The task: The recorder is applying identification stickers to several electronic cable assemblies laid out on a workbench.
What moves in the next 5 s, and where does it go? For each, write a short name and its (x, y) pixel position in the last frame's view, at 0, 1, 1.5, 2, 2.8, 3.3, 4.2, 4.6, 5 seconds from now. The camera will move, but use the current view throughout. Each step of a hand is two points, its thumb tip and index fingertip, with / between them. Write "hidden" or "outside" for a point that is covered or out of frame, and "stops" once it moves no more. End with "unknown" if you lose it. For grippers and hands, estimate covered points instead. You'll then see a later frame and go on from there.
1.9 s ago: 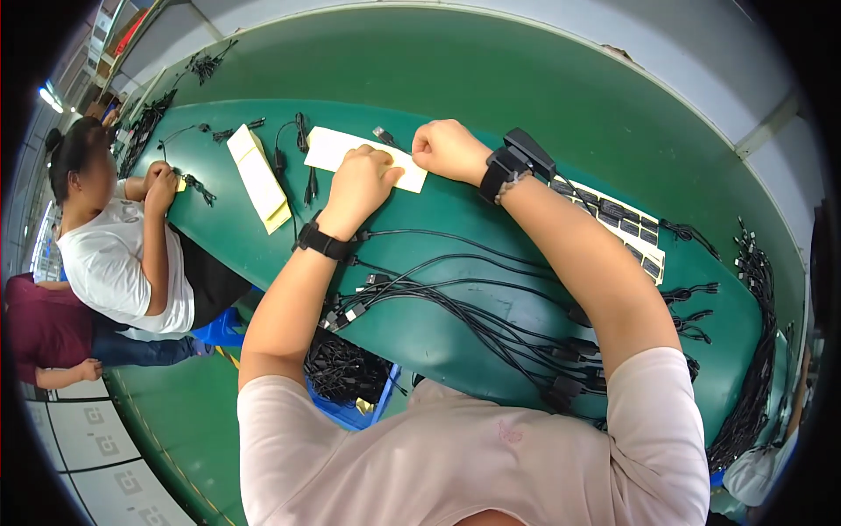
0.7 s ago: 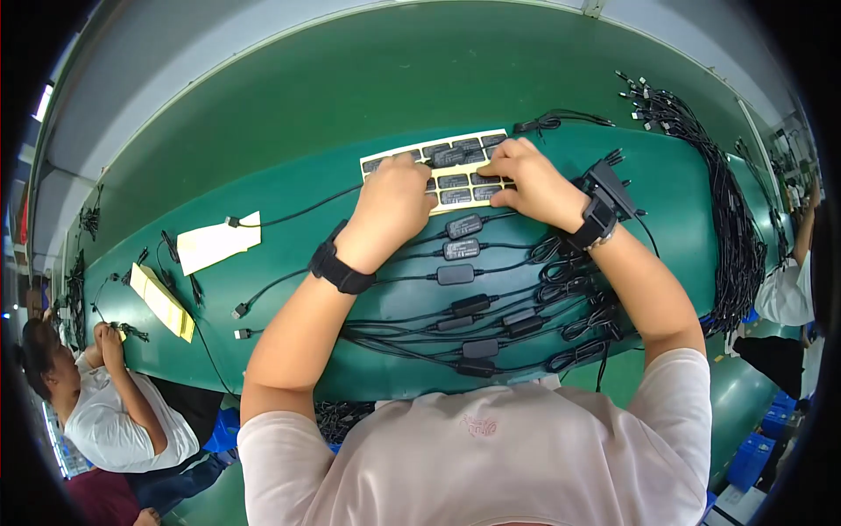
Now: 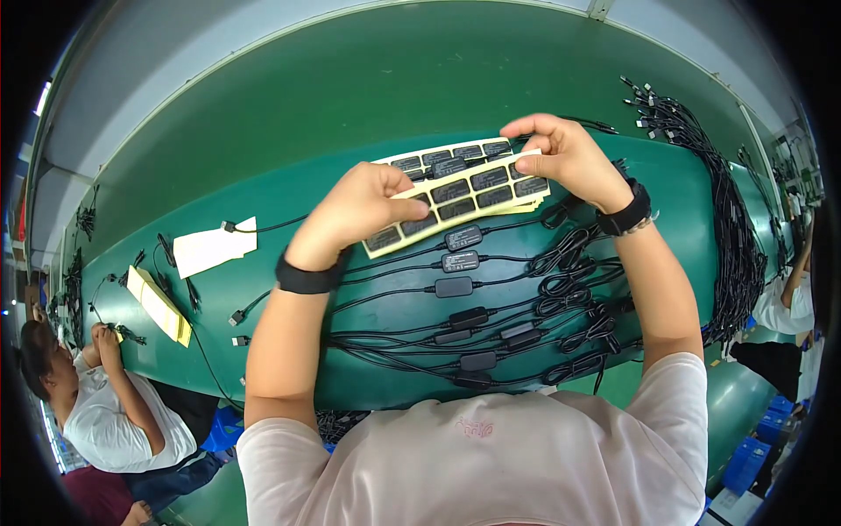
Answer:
yellow sheet of black labels: (456, 201) (456, 299) (415, 348) (427, 378) (362, 336) (361, 337) (357, 337) stops
black USB cable with inline box: (453, 287) (453, 287) (453, 287) (453, 287) (460, 299) (459, 299) (460, 300) (461, 300) (467, 300)
black printed sticker: hidden (488, 254) (467, 312) (471, 308) (475, 301) stops
left hand: (421, 212)/(408, 204) (456, 276)/(452, 292) (472, 294)/(472, 308) (416, 362)/(419, 352) (412, 363)/(418, 349) stops
right hand: (511, 170)/(498, 135) (499, 259)/(487, 228) (492, 308)/(483, 292) (543, 346)/(552, 345) (484, 291)/(486, 293) (483, 289)/(483, 291) (483, 289)/(485, 290) (481, 289)/(484, 290) (490, 284)/(499, 281)

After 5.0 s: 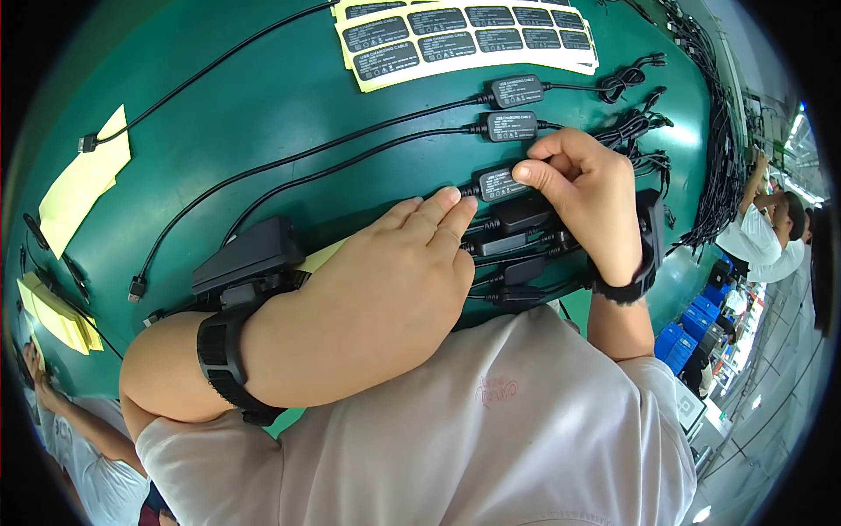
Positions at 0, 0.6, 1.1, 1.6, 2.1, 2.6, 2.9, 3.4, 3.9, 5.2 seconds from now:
yellow sheet of black labels: (323, 255) (313, 254) (299, 338) (500, 254) (470, 277) (456, 305) (460, 307) (339, 240) (328, 251) (318, 257)
black USB cable with inline box: (501, 183) (500, 178) (540, 105) (513, 106) stops
black printed sticker: (502, 183) (500, 178) (541, 105) (513, 106) stops
black printed sticker: hidden hidden hidden (535, 240) (565, 223) (565, 217) (564, 213) (564, 209) (517, 138) (516, 199)
left hand: (423, 285)/(430, 265) (434, 277)/(430, 258) (414, 192)/(399, 187) (522, 183)/(492, 188) (569, 230)/(546, 230) (543, 238)/(519, 242) (554, 216)/(536, 255) (432, 320)/(436, 300) (450, 304)/(455, 276) (441, 301)/(439, 278)
right hand: (525, 159)/(534, 156) (534, 171)/(546, 159) (587, 117)/(609, 111) (590, 204)/(607, 133) (571, 222)/(584, 196) (550, 238)/(571, 221) (552, 246)/(570, 224) (586, 218)/(582, 210) (545, 198)/(541, 151) (521, 175)/(530, 196)

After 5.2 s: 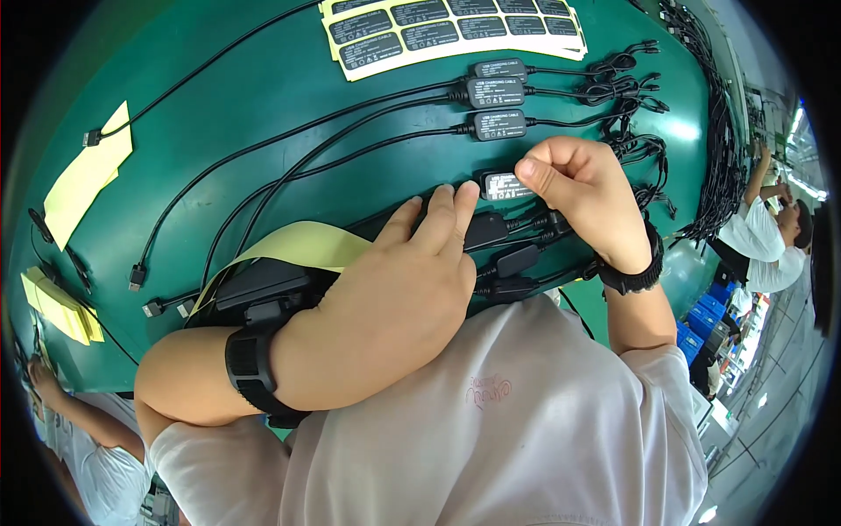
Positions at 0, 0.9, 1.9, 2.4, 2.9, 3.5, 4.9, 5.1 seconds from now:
yellow sheet of black labels: (310, 245) hidden (311, 247) (310, 247) (310, 247) (309, 242) (498, 235) (462, 230)
black USB cable with inline box: (505, 185) hidden (502, 184) (501, 184) (497, 183) (496, 179) hidden (508, 117)
black printed sticker: (507, 185) (507, 186) (505, 185) (502, 184) (497, 183) (495, 177) hidden (508, 117)
right hand: (511, 161)/(522, 183) (512, 166)/(526, 183) (510, 166)/(523, 183) (508, 166)/(523, 183) (502, 177)/(527, 187) (490, 192)/(535, 177) (530, 206)/(551, 117) (566, 179)/(580, 147)

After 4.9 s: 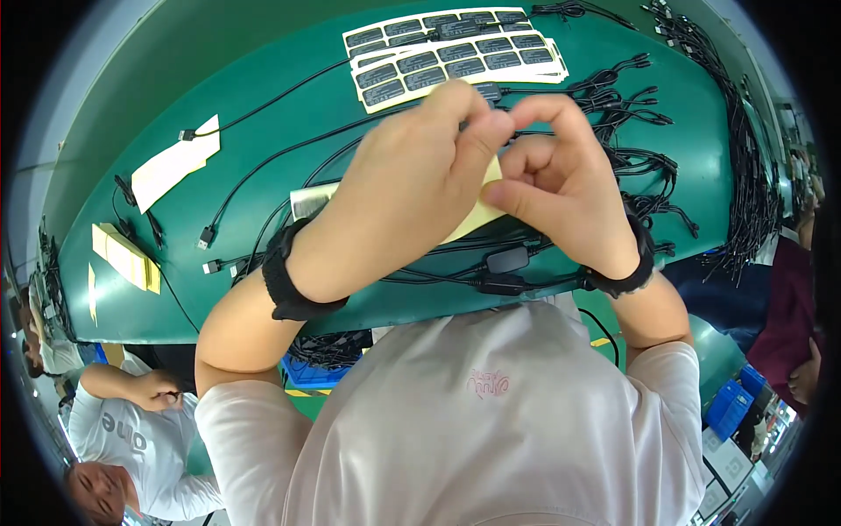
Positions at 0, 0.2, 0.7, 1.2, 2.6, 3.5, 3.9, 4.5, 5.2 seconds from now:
yellow sheet of black labels: (467, 217) (443, 216) (444, 247) (436, 279) (341, 225) (342, 236) stops
black USB cable with inline box: (469, 223) (469, 223) (469, 223) (469, 223) (483, 188) stops
black printed sticker: hidden (472, 214) (547, 203) (627, 194) (500, 194) (495, 193) (494, 193) (494, 193) (486, 186)
left hand: (486, 132)/(466, 137) (485, 194)/(472, 202) (493, 195)/(482, 214) (404, 270)/(386, 269) (426, 278)/(427, 258) (427, 284)/(422, 262) stops
right hand: (495, 196)/(499, 122) (531, 175)/(532, 144) (498, 216)/(506, 189) (623, 231)/(631, 182) (515, 180)/(523, 195) (500, 175)/(510, 181) (499, 175)/(509, 181) (499, 176)/(509, 180) (506, 169)/(517, 163)

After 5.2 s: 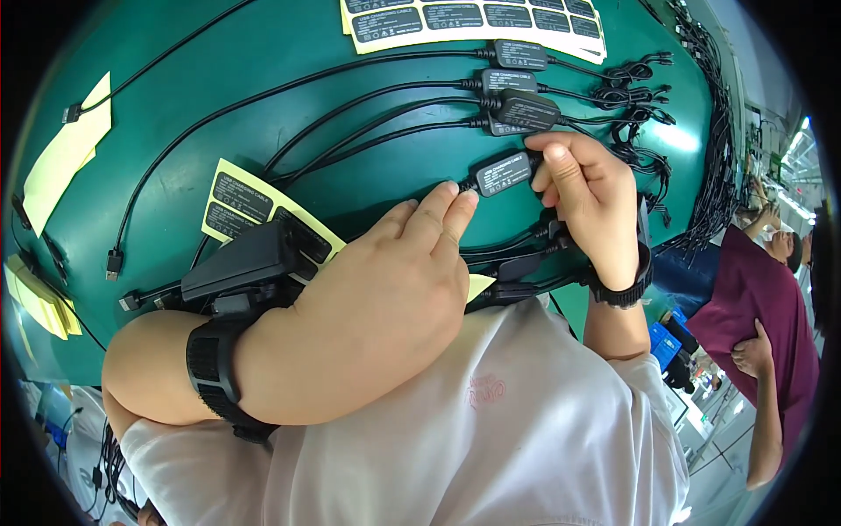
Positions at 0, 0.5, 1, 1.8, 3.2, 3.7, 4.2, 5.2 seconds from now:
yellow sheet of black labels: (300, 233) (291, 215) (523, 301) (504, 250) (457, 292) (460, 334) (491, 291) (500, 287)
black USB cable with inline box: (502, 172) (499, 171) (487, 138) (505, 177) stops
black USB cable with inline box: hidden hidden hidden hidden hidden (565, 207) (524, 202) (530, 191)
black printed sticker: (502, 172) (497, 170) (481, 135) hidden hidden hidden hidden hidden
black printed sticker: hidden hidden hidden (558, 200) hidden (539, 151) hidden hidden
left hand: (423, 296)/(413, 266) (408, 282)/(413, 261) (493, 311)/(455, 306) (505, 261)/(529, 212) (516, 200)/(494, 234) (425, 329)/(416, 317) (431, 311)/(436, 287) (440, 297)/(444, 278)
right hand: (524, 150)/(531, 142) (533, 164)/(538, 149) (522, 146)/(536, 137) (561, 221)/(597, 193) (544, 259)/(564, 246) (561, 212)/(564, 160) (527, 221)/(537, 197) (554, 207)/(575, 171)

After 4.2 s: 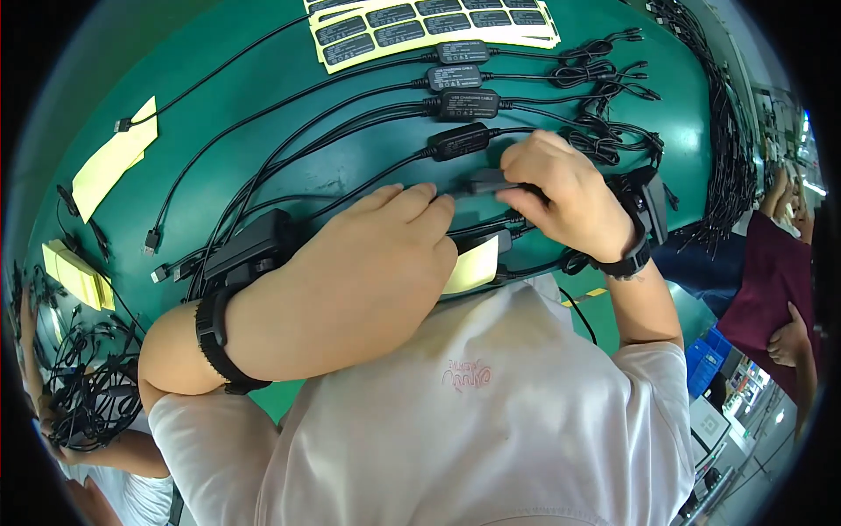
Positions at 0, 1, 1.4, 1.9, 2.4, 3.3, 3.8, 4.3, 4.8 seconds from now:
yellow sheet of black labels: (467, 267) (483, 269) stops
black USB cable with inline box: (489, 180) (498, 172) (495, 184) (503, 190) stops
left hand: (409, 285)/(414, 263) (426, 279)/(428, 261) (426, 279)/(427, 261) (432, 283)/(429, 260) stops
right hand: (503, 203)/(501, 174) (529, 188)/(534, 146) (534, 199)/(528, 168) (526, 174)/(525, 186) (519, 176)/(521, 189) (519, 178)/(522, 188) (517, 179)/(522, 191) (513, 179)/(521, 191) (529, 167)/(545, 172)

